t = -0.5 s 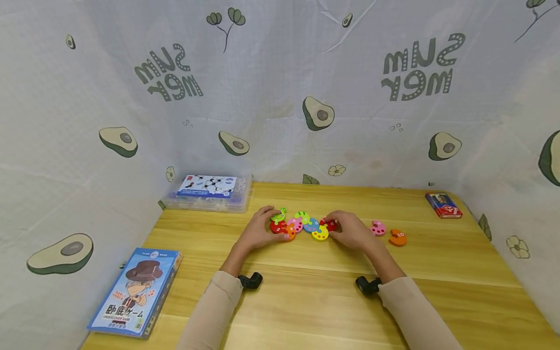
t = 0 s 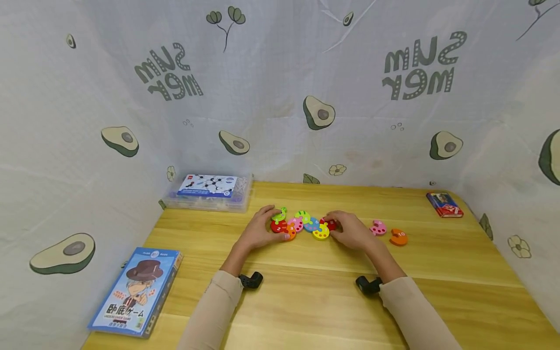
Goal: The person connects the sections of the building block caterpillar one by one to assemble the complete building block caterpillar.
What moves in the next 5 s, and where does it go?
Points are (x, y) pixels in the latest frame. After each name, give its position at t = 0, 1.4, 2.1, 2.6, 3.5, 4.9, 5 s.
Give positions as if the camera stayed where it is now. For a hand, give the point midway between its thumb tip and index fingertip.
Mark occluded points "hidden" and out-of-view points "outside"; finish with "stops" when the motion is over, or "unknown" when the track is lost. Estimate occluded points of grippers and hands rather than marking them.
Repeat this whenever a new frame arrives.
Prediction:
pink caterpillar block: (379, 228) (378, 228) (376, 228) (368, 225) (346, 215) (335, 217) (334, 217)
right hand: (338, 228) (386, 229) (385, 229) (377, 226) (354, 219) (345, 220) (348, 220)

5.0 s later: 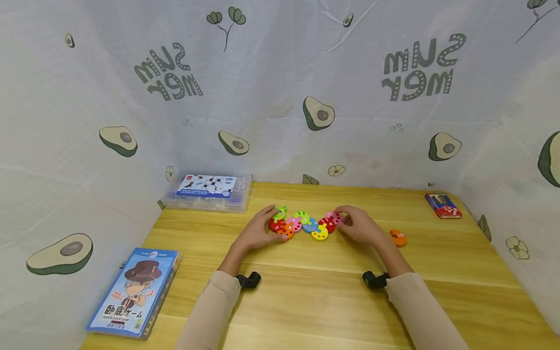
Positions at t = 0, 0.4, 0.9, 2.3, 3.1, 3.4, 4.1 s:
orange caterpillar tail block: (398, 238) hidden hidden (394, 237) (372, 227) (363, 226) (346, 224)
right hand: (347, 220) (365, 222) (387, 229) (403, 239) (380, 228) (371, 227) (356, 225)

